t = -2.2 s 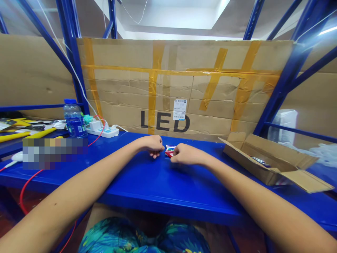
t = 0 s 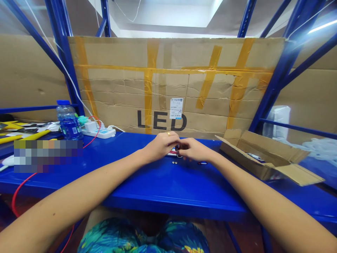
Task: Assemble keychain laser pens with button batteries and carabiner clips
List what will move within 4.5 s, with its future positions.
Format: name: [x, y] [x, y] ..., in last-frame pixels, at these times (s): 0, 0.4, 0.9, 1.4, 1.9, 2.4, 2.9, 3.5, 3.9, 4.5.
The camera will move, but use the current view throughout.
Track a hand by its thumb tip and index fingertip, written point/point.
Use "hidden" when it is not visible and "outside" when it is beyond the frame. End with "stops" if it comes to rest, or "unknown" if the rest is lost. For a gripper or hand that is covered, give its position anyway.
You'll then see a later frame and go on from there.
red keychain laser pen: [179, 147] [179, 145] [183, 145] [180, 146] [178, 141] [183, 138] [178, 150] stops
silver button battery: [173, 162] [173, 162] [173, 162] [173, 162] [173, 162] [174, 155] [174, 148] hidden hidden hidden
left hand: [179, 142]/[181, 145] [175, 144]/[178, 146] [173, 164]/[175, 166] [178, 149]/[180, 146] [176, 144]/[179, 141] [173, 163]/[175, 165] [175, 151]/[174, 152] [179, 148]/[181, 147] [175, 165]/[177, 167] [176, 143]/[178, 144]
right hand: [181, 153]/[175, 152] [183, 150]/[180, 151] [184, 148]/[180, 148] [180, 150]/[177, 151] [176, 146]/[176, 146] [182, 141]/[179, 139] [181, 153]/[176, 152] [180, 151]/[177, 150] [180, 151]/[177, 149] [178, 154]/[178, 154]

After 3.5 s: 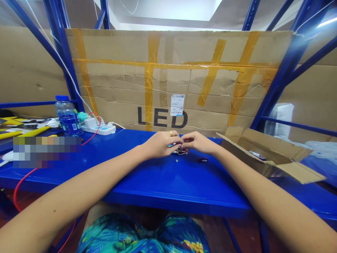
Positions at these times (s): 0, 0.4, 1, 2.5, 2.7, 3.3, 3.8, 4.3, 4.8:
red keychain laser pen: [181, 144] [180, 145] [179, 145] [175, 130] [175, 131] stops
left hand: [180, 145]/[182, 144] [176, 162]/[177, 163] [177, 140]/[179, 142] [173, 133]/[173, 131] [174, 134]/[175, 133] stops
right hand: [181, 148]/[178, 147] [181, 149]/[178, 146] [179, 151]/[179, 151] [178, 130]/[177, 132] [177, 131]/[177, 133] [178, 131]/[185, 136] [182, 132]/[177, 135] [178, 133]/[180, 138] [181, 133]/[178, 137]

